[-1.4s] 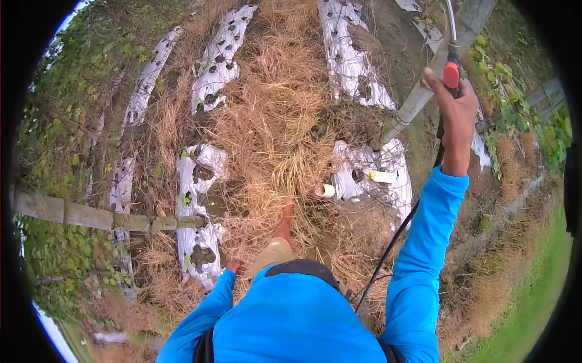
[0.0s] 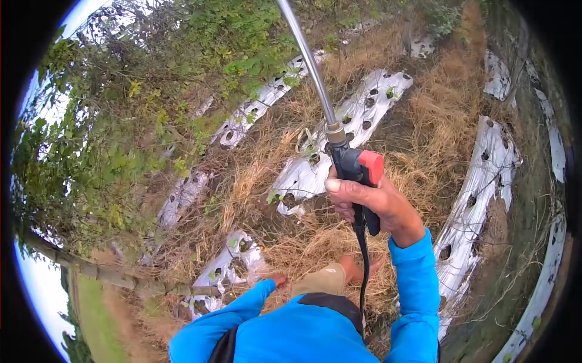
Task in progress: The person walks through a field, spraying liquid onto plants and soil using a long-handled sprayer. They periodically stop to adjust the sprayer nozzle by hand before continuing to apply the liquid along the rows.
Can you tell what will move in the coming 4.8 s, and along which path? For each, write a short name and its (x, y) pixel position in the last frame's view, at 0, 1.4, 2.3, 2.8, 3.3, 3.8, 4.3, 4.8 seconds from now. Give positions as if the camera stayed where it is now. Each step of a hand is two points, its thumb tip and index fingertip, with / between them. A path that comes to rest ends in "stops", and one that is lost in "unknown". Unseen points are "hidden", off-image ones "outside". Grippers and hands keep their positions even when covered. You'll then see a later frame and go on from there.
sprayer wand with black and red handle: (346, 159) (404, 19) (384, 22) (416, 30) (423, 21) (443, 33) (443, 19) (450, 13)
left hand: (287, 277)/(289, 280) (383, 130)/(384, 135) (384, 101)/(387, 104) (404, 90)/(407, 94) (423, 87)/(425, 91) (455, 96)/(457, 99) (476, 91)/(476, 94) (475, 73)/(475, 73)
right hand: (331, 184)/(339, 189) (418, 24)/(415, 29) (391, 23)/(387, 24) (422, 30)/(417, 31) (428, 21)/(422, 21) (447, 34)/(442, 33) (446, 20)/(442, 19) (452, 14)/(449, 13)

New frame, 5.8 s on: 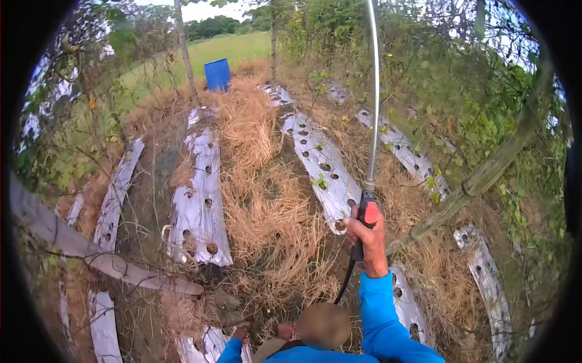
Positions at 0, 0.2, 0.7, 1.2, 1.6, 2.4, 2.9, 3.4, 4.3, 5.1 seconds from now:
sprayer wand with black and red handle: (368, 206) (375, 293) outside hidden hidden hidden hidden hidden hidden hidden
left hand: (248, 329)/(249, 335) (259, 348)/(259, 350) outside outside outside unknown
right hand: (349, 223)/(357, 223) (365, 314)/(364, 301) outside unknown

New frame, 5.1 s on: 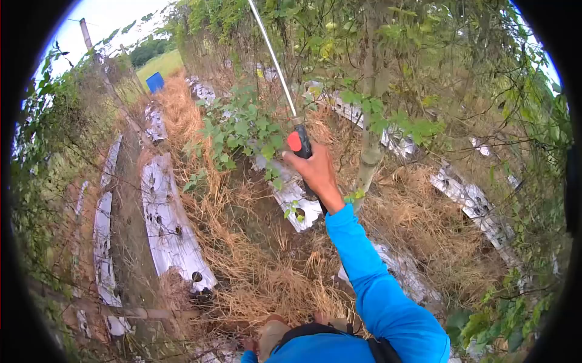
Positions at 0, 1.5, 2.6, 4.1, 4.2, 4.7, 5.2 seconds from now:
left hand: (255, 338)/(259, 341) outside unknown

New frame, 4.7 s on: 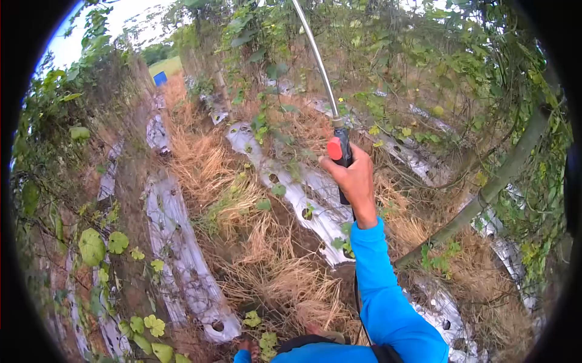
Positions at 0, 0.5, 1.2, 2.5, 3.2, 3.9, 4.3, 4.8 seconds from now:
sprayer wand with black and red handle: (340, 143) (373, 350) hidden hidden hidden hidden hidden hidden
left hand: (249, 338)/(256, 343) outside outside unknown
right hand: (324, 162)/(333, 157) outside/(364, 357) unknown

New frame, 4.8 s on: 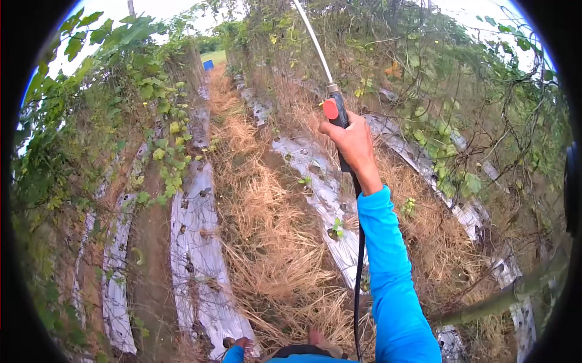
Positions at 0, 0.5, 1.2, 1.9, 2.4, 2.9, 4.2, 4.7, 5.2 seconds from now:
sprayer wand with black and red handle: (336, 105) (394, 241) (502, 362) hidden hidden hidden hidden hidden hidden
left hand: (248, 338)/(252, 341) outside outside outside unknown
right hand: (323, 129)/(330, 127) (369, 280)/(375, 270) outside unknown

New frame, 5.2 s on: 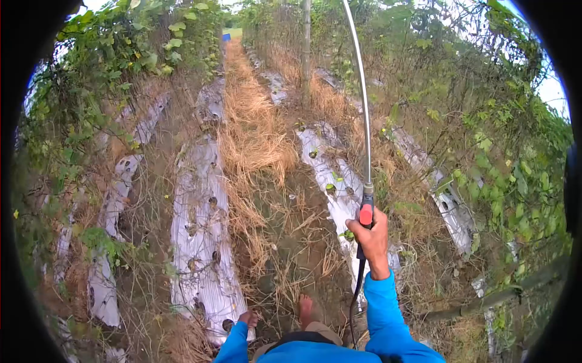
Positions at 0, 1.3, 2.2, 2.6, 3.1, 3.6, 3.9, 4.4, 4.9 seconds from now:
left hand: (254, 315)/(254, 317) outside unknown

